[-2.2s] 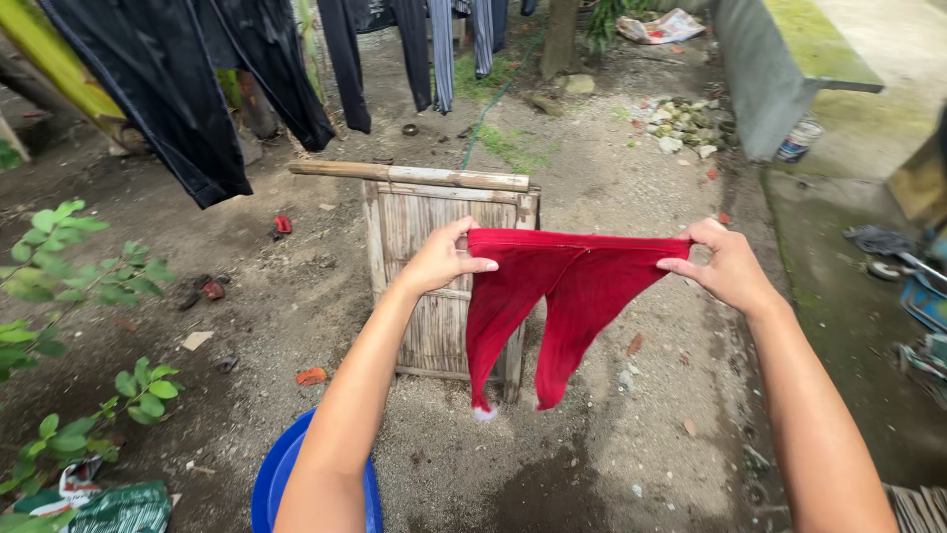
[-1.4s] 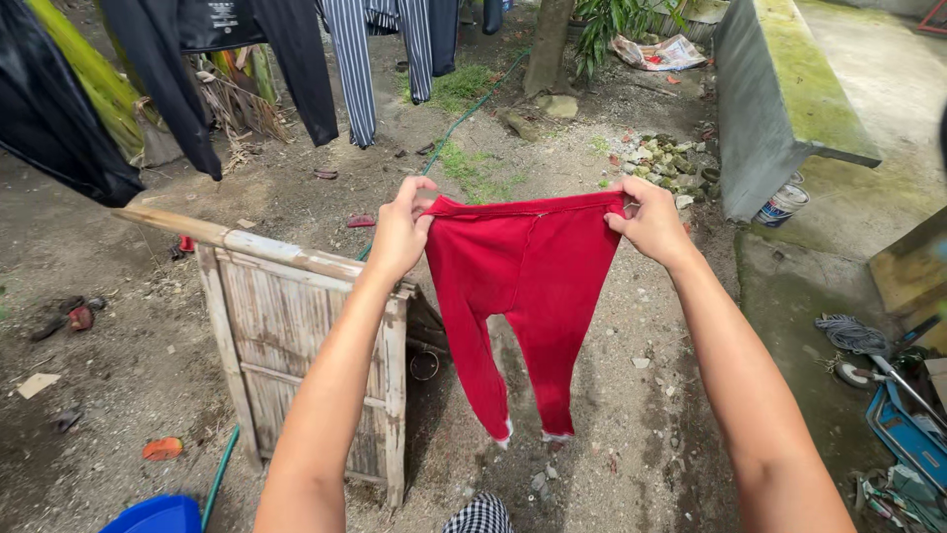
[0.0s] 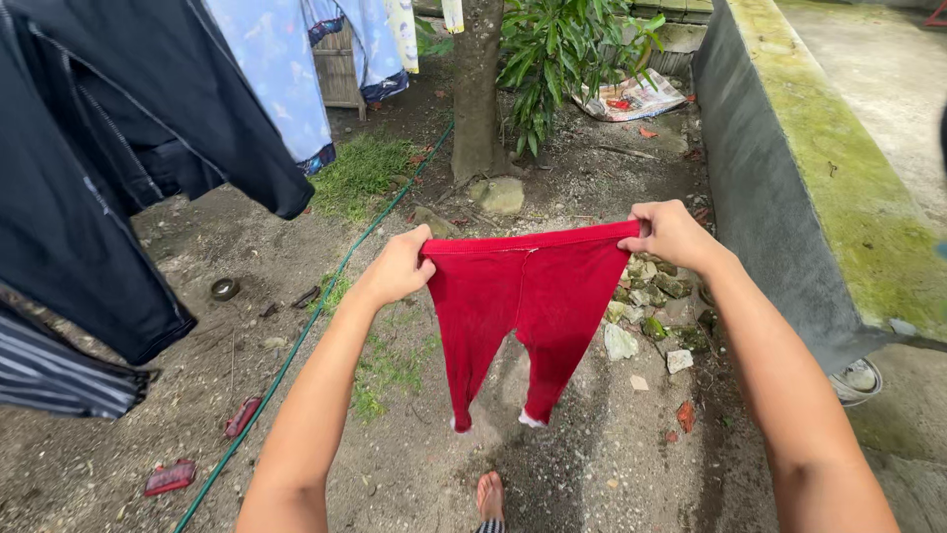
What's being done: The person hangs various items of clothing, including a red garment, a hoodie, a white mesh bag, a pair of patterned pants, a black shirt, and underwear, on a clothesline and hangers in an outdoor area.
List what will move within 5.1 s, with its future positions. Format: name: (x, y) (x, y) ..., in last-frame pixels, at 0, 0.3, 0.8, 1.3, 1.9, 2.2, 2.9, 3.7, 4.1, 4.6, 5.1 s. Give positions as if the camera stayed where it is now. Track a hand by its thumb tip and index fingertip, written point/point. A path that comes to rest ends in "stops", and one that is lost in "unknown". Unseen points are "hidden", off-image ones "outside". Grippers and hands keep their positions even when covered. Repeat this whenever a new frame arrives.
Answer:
red leggings: (521, 296) (544, 165) (557, 11) outside outside outside outside outside outside hidden hidden
left hand: (430, 260)/(426, 247) (482, 134)/(485, 119) outside outside outside outside outside outside (417, 18)/outside (389, 233)/(367, 216) outside
right hand: (622, 246)/(640, 237) (630, 111)/(632, 106) outside outside outside outside outside outside (422, 15)/outside (348, 193)/(317, 176) (355, 526)/outside

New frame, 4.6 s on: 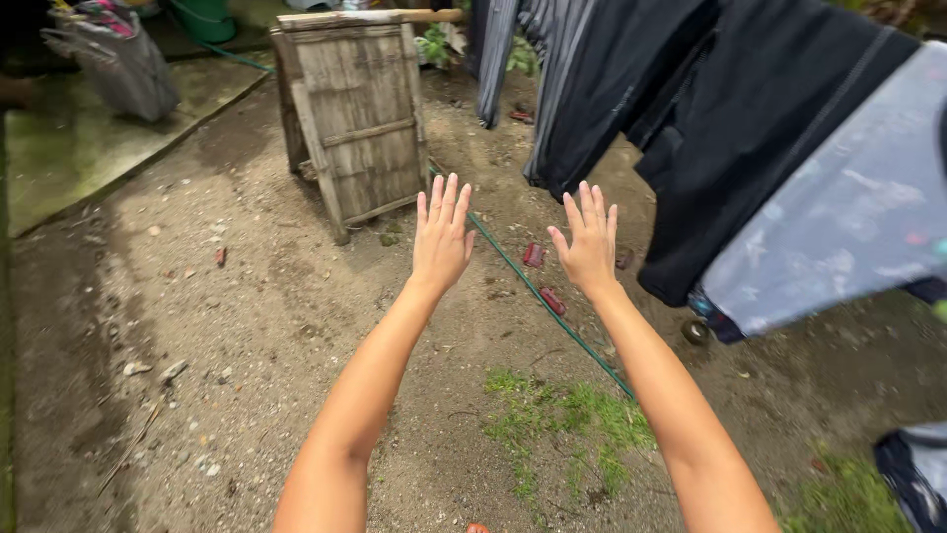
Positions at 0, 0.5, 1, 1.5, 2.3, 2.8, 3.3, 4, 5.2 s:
pink plastic hanger: hidden hidden hidden hidden (110, 30) (110, 30) (99, 12) outside outside
left hand: (472, 235)/(465, 185) (246, 161)/(214, 122) (176, 63)/(151, 26) outside outside (100, 1)/outside (108, 23)/(107, 15) outside outside
right hand: (550, 230)/(566, 195) (310, 154)/(309, 124) (216, 55)/(215, 33) outside outside (117, 7)/(114, 0) (104, 4)/(109, 8) outside outside

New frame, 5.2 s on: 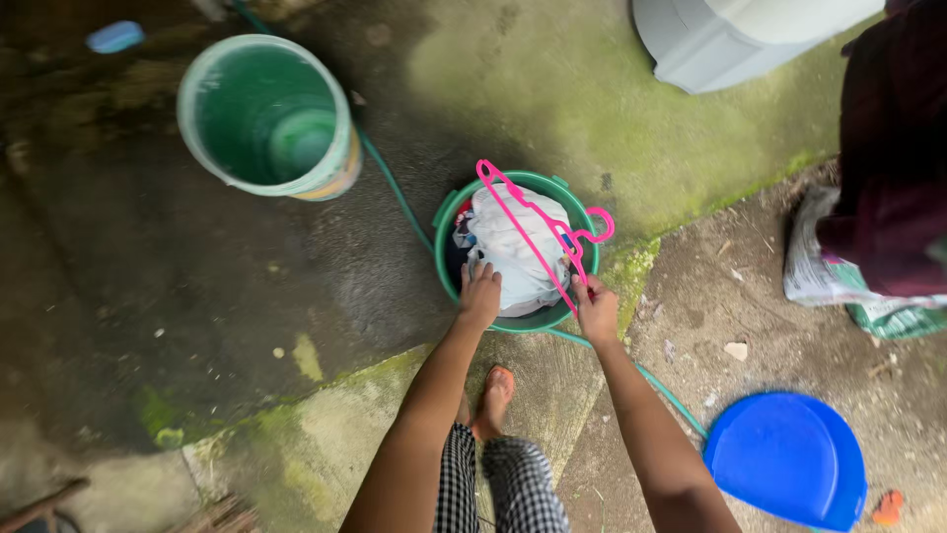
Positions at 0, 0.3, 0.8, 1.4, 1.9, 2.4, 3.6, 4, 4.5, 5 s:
pink plastic hanger: (539, 230) (563, 236) (587, 243) (627, 276) (686, 195) (743, 109) outside outside outside outside
grey hoodie with blue-lined hood: (513, 269) (525, 268) (529, 278) (526, 289) (555, 326) (575, 292) (592, 297) (639, 333) (621, 410) outside
left hand: (494, 287)/(495, 275) (513, 268)/(511, 257) (517, 266)/(527, 269) (529, 267)/(538, 238) (621, 320)/(638, 294) (533, 318)/(553, 199) (560, 248)/(563, 264) (720, 225)/(750, 182) (665, 321)/(687, 184) (721, 411)/(781, 453)
right hand: (576, 278)/(575, 294) (593, 290)/(590, 302) (582, 315)/(597, 323) (576, 371)/(610, 379) (581, 334)/(633, 317) (624, 262)/(659, 257) (747, 272)/(847, 292) (698, 425)/(809, 409) (928, 437)/(932, 366) outside

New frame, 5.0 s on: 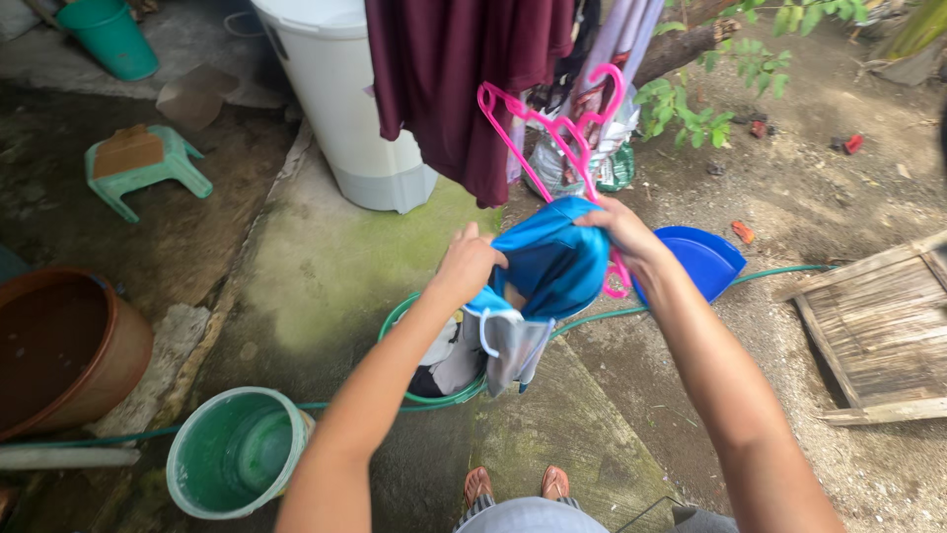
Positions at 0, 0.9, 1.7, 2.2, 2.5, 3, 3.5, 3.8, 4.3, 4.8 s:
pink plastic hanger: (562, 148) (659, 260) (660, 236) (599, 241) (537, 243) (527, 239) (590, 239) (591, 228) (566, 136) outside
grey hoodie with blue-lined hood: (530, 296) (508, 278) (547, 312) (515, 308) (508, 314) (530, 307) (554, 321) (566, 311) (530, 262) (455, 103)
left hand: (483, 278)/(507, 269) (511, 211)/(521, 198) (599, 226)/(608, 217) (573, 250)/(553, 226) (508, 229)/(502, 224) (495, 232)/(496, 228) (579, 238)/(568, 228) (530, 248)/(541, 224) (445, 194)/(425, 147) (311, 4)/outside
right hand: (578, 222)/(565, 203) (714, 285)/(728, 304) (611, 296)/(621, 292) (648, 257)/(650, 254) (672, 262)/(672, 248) (678, 272)/(681, 247) (619, 255)/(621, 237) (637, 230)/(640, 219) (605, 144)/(595, 107) outside

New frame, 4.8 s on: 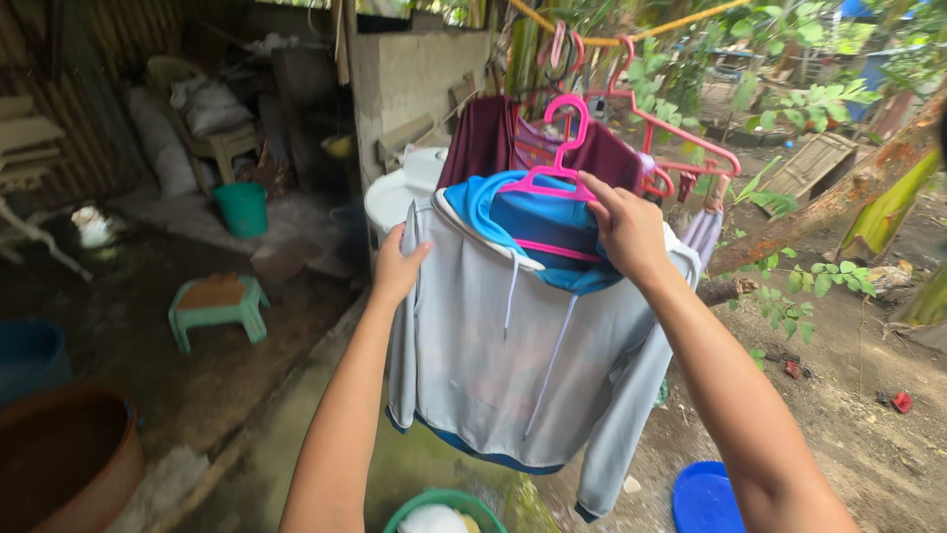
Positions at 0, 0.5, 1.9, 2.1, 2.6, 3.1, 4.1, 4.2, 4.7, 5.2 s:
pink plastic hanger: (553, 190) (498, 43) (505, 113) (505, 113) (505, 113) (505, 113) hidden hidden hidden hidden
grey hoodie with blue-lined hood: (521, 326) (476, 229) (514, 287) (499, 289) (504, 254) (551, 430) stops
green laundry bucket: (441, 518) (441, 518) (441, 518) (441, 518) (441, 518) (441, 518) outside outside outside outside
left hand: (429, 246)/(409, 227) (399, 108)/(386, 106) (422, 158)/(409, 150) (426, 174)/(409, 140) (401, 208)/(377, 161) (432, 358)/(439, 321) outside outside outside outside
right hand: (590, 206)/(583, 175) (541, 65)/(537, 31) (653, 171)/(656, 175) (629, 196)/(640, 192) (594, 243)/(626, 212) (513, 402)/(529, 370) outside outside outside outside

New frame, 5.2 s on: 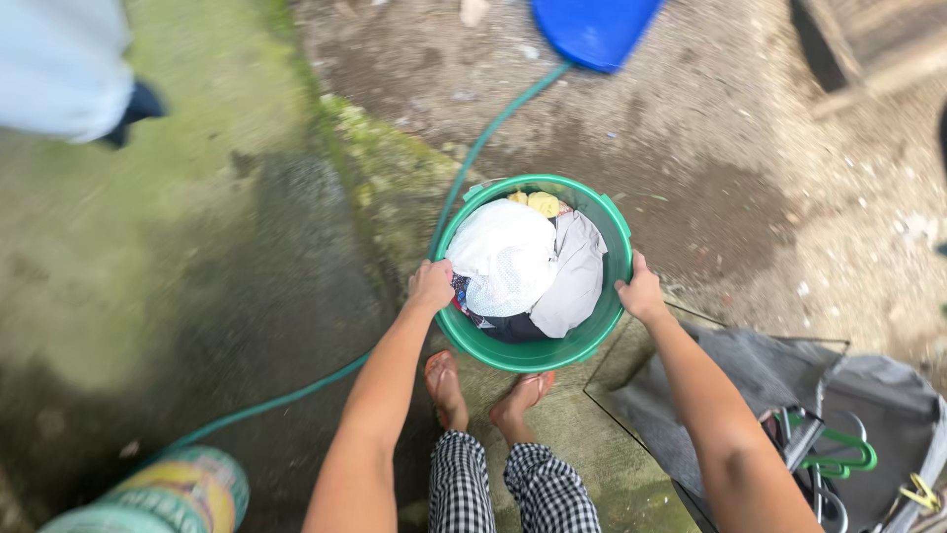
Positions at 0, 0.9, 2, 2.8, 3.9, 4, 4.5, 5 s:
green laundry bucket: (533, 272) (571, 280) stops
white mesh bag with pink trim: (502, 258) (570, 261) (454, 155) outside outside outside outside outside
left hand: (444, 288)/(447, 280) (548, 268)/(566, 242) (396, 210)/(394, 198) unknown
right hand: (619, 282)/(633, 251) (577, 302)/(578, 293) (552, 136)/outside (130, 339)/outside (56, 527)/(33, 512) outside unknown

